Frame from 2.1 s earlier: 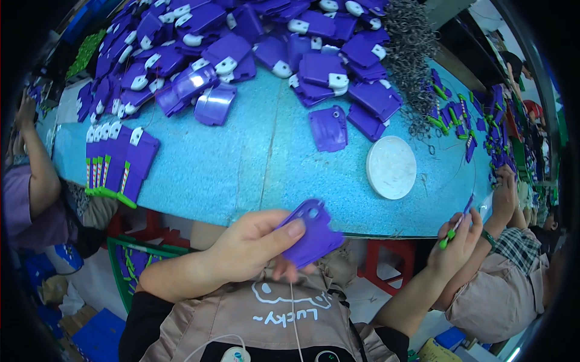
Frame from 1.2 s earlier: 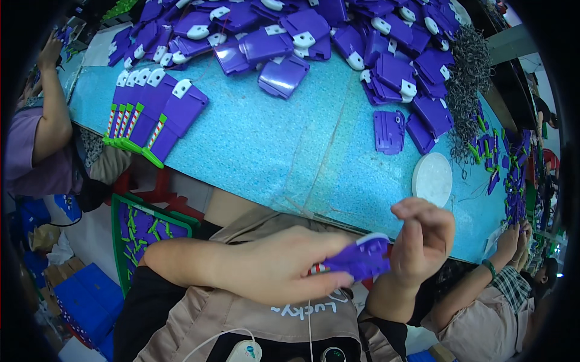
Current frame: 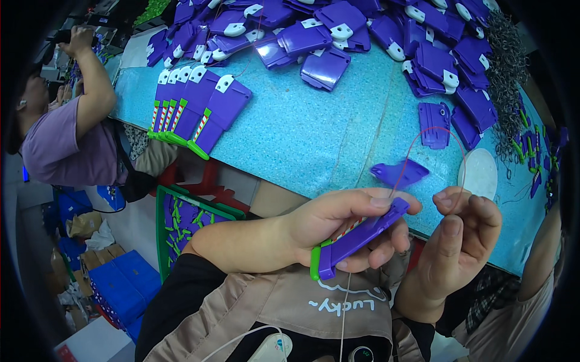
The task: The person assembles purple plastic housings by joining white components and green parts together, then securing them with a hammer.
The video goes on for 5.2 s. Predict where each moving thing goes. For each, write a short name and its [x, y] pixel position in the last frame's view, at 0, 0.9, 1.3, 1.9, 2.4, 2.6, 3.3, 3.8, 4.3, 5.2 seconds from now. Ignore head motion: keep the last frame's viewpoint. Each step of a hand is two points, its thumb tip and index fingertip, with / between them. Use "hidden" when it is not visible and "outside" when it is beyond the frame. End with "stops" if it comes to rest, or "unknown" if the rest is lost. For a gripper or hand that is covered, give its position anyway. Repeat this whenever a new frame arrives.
purple and green striped part with wire: [353, 240] [325, 190] [325, 158] [338, 158] [340, 147] [336, 143] [358, 214] [365, 216] [365, 213] [317, 175]
mallet with yellow and black head: hidden hidden hidden hidden outside outside [444, 125] [417, 204] [427, 199] [453, 59]
left hand: [379, 188]/[409, 206] [329, 138]/[368, 152] [325, 127]/[350, 141] [337, 132]/[370, 147] [345, 148]/[368, 152] [344, 149]/[361, 154] [364, 227]/[374, 229] [377, 219]/[387, 225] [375, 222]/[382, 230] [302, 160]/[339, 185]
right hand: [445, 220]/[474, 190] [421, 18]/[420, 13] outside outside outside outside [437, 258]/[435, 230] [431, 261]/[436, 242] [433, 263]/[440, 240] [453, 198]/[449, 169]

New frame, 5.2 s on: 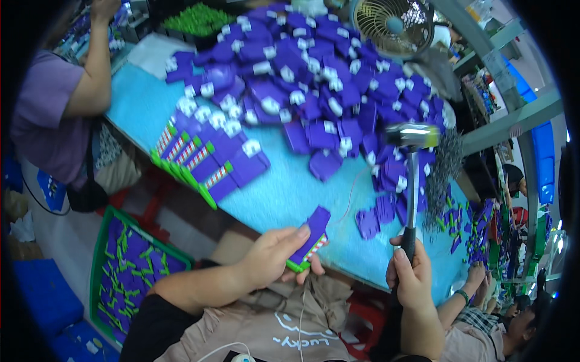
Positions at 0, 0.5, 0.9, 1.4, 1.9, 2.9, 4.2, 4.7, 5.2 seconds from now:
purple housing half with white tip: [367, 224] [367, 224] [367, 224] [352, 253] [349, 277] [369, 273] [370, 274] [369, 275] [374, 273]
purple and green striped part with wire: [310, 238] [297, 234] [279, 209] [308, 268] [324, 303] [343, 286] [350, 289] [345, 287] [339, 284]
mallet with yellow and black head: [412, 176] [334, 19] hidden hidden hidden hidden hidden hidden hidden
left hand: [305, 226]/[322, 246] [289, 219]/[307, 238] [265, 200]/[300, 199] [318, 252]/[321, 257] [349, 276]/[353, 281] [362, 293]/[360, 279] [358, 297]/[368, 270] [357, 297]/[370, 265] [359, 297]/[364, 286]
right hand: [400, 252]/[396, 237] [328, 16]/[323, 22] [344, 28]/[338, 34] [339, 274]/[348, 252] [366, 282]/[370, 269] [377, 270]/[393, 268] [378, 268]/[393, 267] [375, 268]/[388, 266] [401, 247]/[408, 236]

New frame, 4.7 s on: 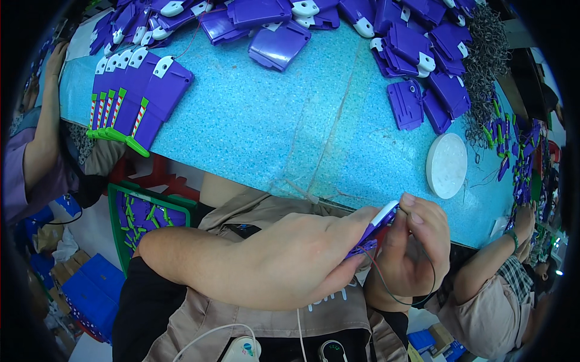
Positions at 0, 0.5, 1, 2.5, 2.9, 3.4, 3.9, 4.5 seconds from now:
purple housing half with white tip: [374, 231] [373, 234] [362, 224] [362, 208] [368, 215] [361, 215] [320, 143] [380, 204]
purple and green striped part with wire: [331, 249] [313, 251] [313, 240] [328, 225] [330, 232] [316, 229] [288, 191] [322, 226]
purple housing cover half with white tip: [405, 104] [405, 104] [405, 104] [405, 104] [405, 104] [405, 104] [373, 200] [370, 208]
small metal spring: hidden hidden hidden [446, 208] [389, 200] hidden hidden hidden
left hand: [356, 263]/[380, 208] [346, 278]/[362, 253] [335, 249]/[352, 222] [351, 233]/[357, 220] [358, 247]/[362, 232] [340, 238]/[347, 221] [305, 184]/[320, 144] [357, 242]/[358, 209]
right hand: [391, 213]/[410, 216] [435, 178]/[446, 160] [370, 234]/[412, 189] [439, 213]/[446, 209] [385, 210]/[399, 200] [404, 209]/[407, 163] [370, 216]/[378, 184] [403, 212]/[417, 198]

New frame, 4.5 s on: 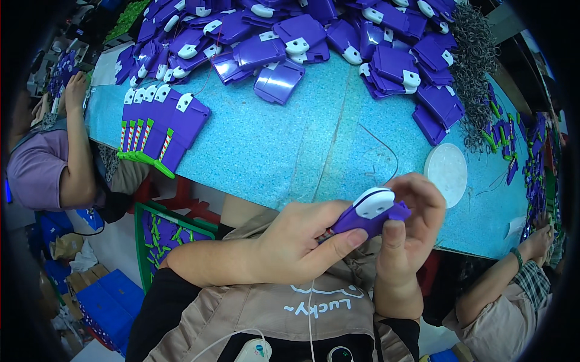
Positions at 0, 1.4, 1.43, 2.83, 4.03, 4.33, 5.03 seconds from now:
purple housing half with white tip: [373, 213] [274, 135] [253, 128] [184, 99] [170, 101] stops
purple and green striped part with wire: [324, 236] [264, 199] [243, 185] [165, 139] [150, 138] stops
purple housing cover half with white tip: [364, 217] [277, 139] [256, 132] [185, 101] [170, 101] stops
purple housing half with white tip: [278, 81] [278, 81] [278, 81] [278, 81] [301, 171] [357, 207] [378, 308]
purple and green striped part with wire: hidden hidden hidden hidden [496, 144] [490, 184] [304, 325]
left hand: [356, 249]/[358, 220] [273, 140]/[277, 136] [251, 130]/[251, 122] [181, 109]/[147, 75] [304, 175]/[302, 131] [351, 193]/[370, 206] [356, 316]/[376, 306]
right hand: [394, 219]/[410, 206] [335, 259]/[389, 165] [331, 243]/[374, 166] [286, 163]/[287, 119] [494, 166]/[499, 149] [481, 194]/[491, 176] [359, 262]/[349, 242]

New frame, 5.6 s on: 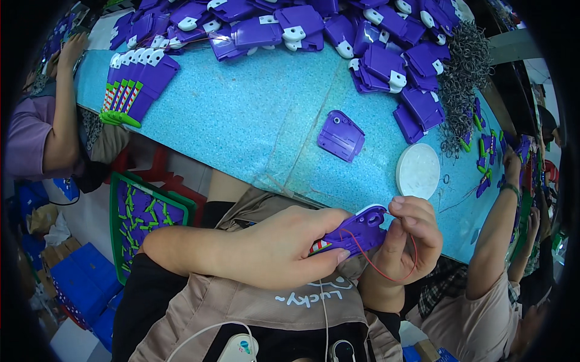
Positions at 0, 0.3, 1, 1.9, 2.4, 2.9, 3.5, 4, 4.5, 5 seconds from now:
purple housing half with white tip: [361, 231] [363, 234] [352, 205] [329, 186] [356, 200] [349, 221] [352, 193] [344, 182] [347, 205] [287, 145]
purple housing cover half with white tip: [341, 136] [341, 136] [341, 136] [341, 136] [341, 136] [341, 136] [341, 136] [341, 136] [341, 136] [320, 202]
purple and green striped part with wire: [320, 245] [324, 248] [310, 230] [294, 222] [324, 217] [315, 230] [307, 213] [302, 209] [306, 220] [259, 194]
small metal spring: hidden hidden hidden [444, 192] [407, 202] [356, 200] [358, 183] hidden hidden hidden
left hand: [341, 259]/[343, 245] [344, 263]/[346, 243] [333, 240]/[345, 218] [327, 211]/[334, 192] [344, 223]/[351, 209] [336, 243]/[340, 234] [330, 224]/[334, 213] [325, 214]/[328, 197] [322, 230]/[323, 213] [284, 176]/[296, 148]
right hand: [385, 219]/[403, 220] [382, 222]/[400, 230] [356, 218]/[369, 205] [457, 183]/[456, 178] [412, 205]/[420, 200] [359, 209]/[371, 185] [330, 197]/[350, 147] [332, 204]/[351, 189] [333, 202]/[363, 170] [323, 218]/[331, 188]

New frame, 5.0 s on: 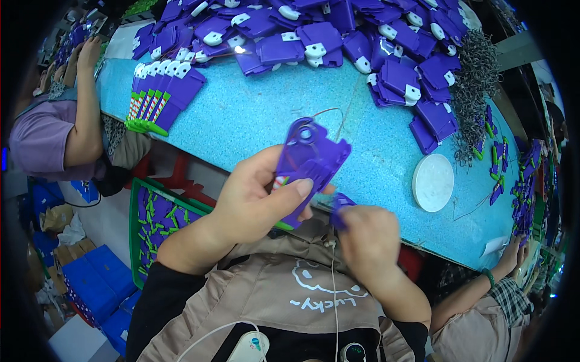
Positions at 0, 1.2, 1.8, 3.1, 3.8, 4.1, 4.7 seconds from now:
purple housing half with white tip: [313, 156] [361, 257] [353, 210] [196, 89] [190, 86] stops
purple housing cover half with white tip: [342, 210] [362, 261] [355, 215] [197, 89] [190, 86] stops
purple and green striped part with wire: [286, 201] hidden [355, 248] hidden [164, 116] stops
purple housing with white tip: hidden hidden hidden [260, 77] [276, 92] [289, 101] [349, 180]
purple housing with white tip: hidden hidden hidden [283, 70] [324, 103] stops
purple housing with white tip: hidden hidden hidden hidden [358, 129] [367, 116] [371, 119]
left hand: [310, 185]/[321, 158] [350, 270]/[366, 245] [330, 214]/[356, 201] [194, 78]/[180, 53] [315, 135]/[323, 99] [299, 126]/[298, 79] [328, 199]/[336, 144]
right hand: [344, 225]/[352, 196] [346, 278]/[354, 223] [349, 243]/[388, 200] [278, 110]/[270, 75] [355, 157]/[352, 127] [351, 175]/[362, 146] [377, 194]/[383, 174]

